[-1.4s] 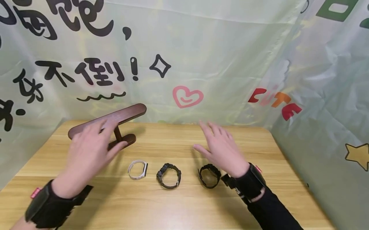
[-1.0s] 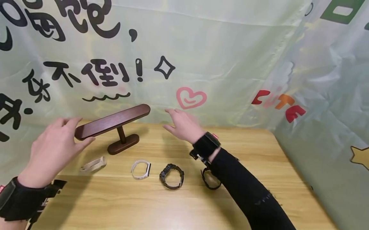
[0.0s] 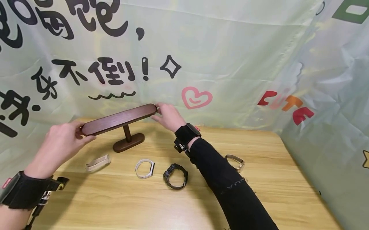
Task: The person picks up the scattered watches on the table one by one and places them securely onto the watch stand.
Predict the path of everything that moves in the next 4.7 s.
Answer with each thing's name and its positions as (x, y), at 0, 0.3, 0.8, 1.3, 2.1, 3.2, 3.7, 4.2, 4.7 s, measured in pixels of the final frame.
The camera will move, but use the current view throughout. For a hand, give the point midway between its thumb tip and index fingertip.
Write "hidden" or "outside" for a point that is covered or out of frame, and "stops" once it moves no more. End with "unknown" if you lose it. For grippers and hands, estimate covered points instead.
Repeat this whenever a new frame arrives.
dark wooden T-shaped watch stand: (121, 120) (129, 119) (147, 118) (167, 122) (182, 127) stops
left hand: (95, 131) (104, 131) (118, 131) (138, 128) (154, 124) (151, 121) (154, 120) (163, 127) (174, 135)
right hand: (156, 113) (163, 112) (181, 115) (203, 124) (219, 132) (223, 170) (220, 177) (217, 177) (217, 174)

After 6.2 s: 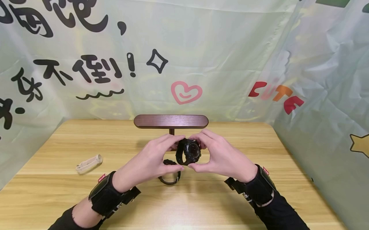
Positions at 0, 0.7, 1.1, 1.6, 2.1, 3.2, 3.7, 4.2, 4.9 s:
black sports watch with reflective face: (189, 151) (188, 150) (185, 146) (183, 145) (180, 144) (157, 128) (139, 119) (125, 115) (124, 117)
left hand: (187, 154) (186, 152) (184, 149) (184, 147) (183, 146) (160, 130) (141, 120) (128, 116) (127, 118)
right hand: (193, 155) (191, 153) (191, 149) (190, 152) (188, 150) (202, 126) (206, 123) stops

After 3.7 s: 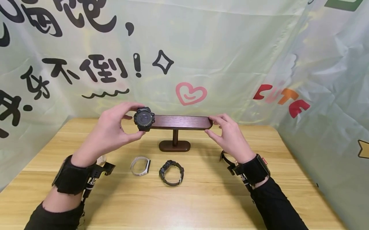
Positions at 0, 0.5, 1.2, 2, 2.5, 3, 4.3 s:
black sports watch with reflective face: (144, 119) (131, 115) (129, 116) (137, 120) (140, 121) (143, 121) (155, 122)
left hand: (146, 120) (134, 116) (132, 118) (139, 122) (142, 123) (145, 124) (158, 124)

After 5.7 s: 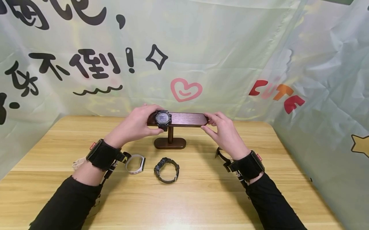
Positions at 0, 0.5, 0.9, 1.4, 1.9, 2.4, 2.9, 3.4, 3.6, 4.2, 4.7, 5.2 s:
left hand: (166, 122) (167, 122) (168, 121) (167, 121) (165, 121) (161, 133) (163, 154) (163, 159) (163, 162) (164, 165) (165, 168) (165, 169)
right hand: (206, 121) (206, 121) (206, 122) (207, 122) (208, 122) (209, 123) (206, 130) (200, 140) (195, 154) (187, 169) (184, 174) (185, 174)

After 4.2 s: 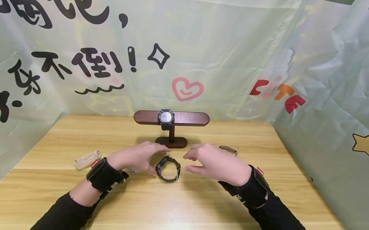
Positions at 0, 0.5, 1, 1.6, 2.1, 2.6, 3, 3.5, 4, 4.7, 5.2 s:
black sports watch with dark face: (168, 169) (169, 168) (169, 168) (170, 166) (172, 160) (168, 154) (167, 151) (166, 147) (166, 144) (166, 141) (168, 140)
left hand: (165, 164) (166, 167) (166, 168) (167, 167) (169, 162) (168, 156) (167, 152) (168, 148) (169, 145) (170, 143) (171, 139)
right hand: (188, 167) (186, 173) (187, 173) (186, 175) (183, 170) (179, 167) (177, 165) (176, 162) (176, 159) (173, 156) (175, 152)

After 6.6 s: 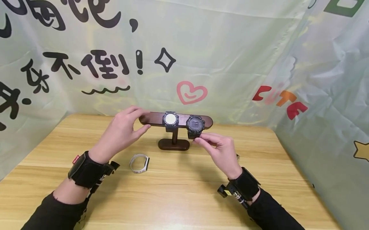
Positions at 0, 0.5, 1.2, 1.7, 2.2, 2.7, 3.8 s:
black sports watch with dark face: (195, 126) (205, 125) (213, 122) (218, 121) (222, 118) (222, 119) (205, 124)
right hand: (199, 140) (209, 139) (216, 136) (221, 134) (225, 131) (225, 131) (210, 134)

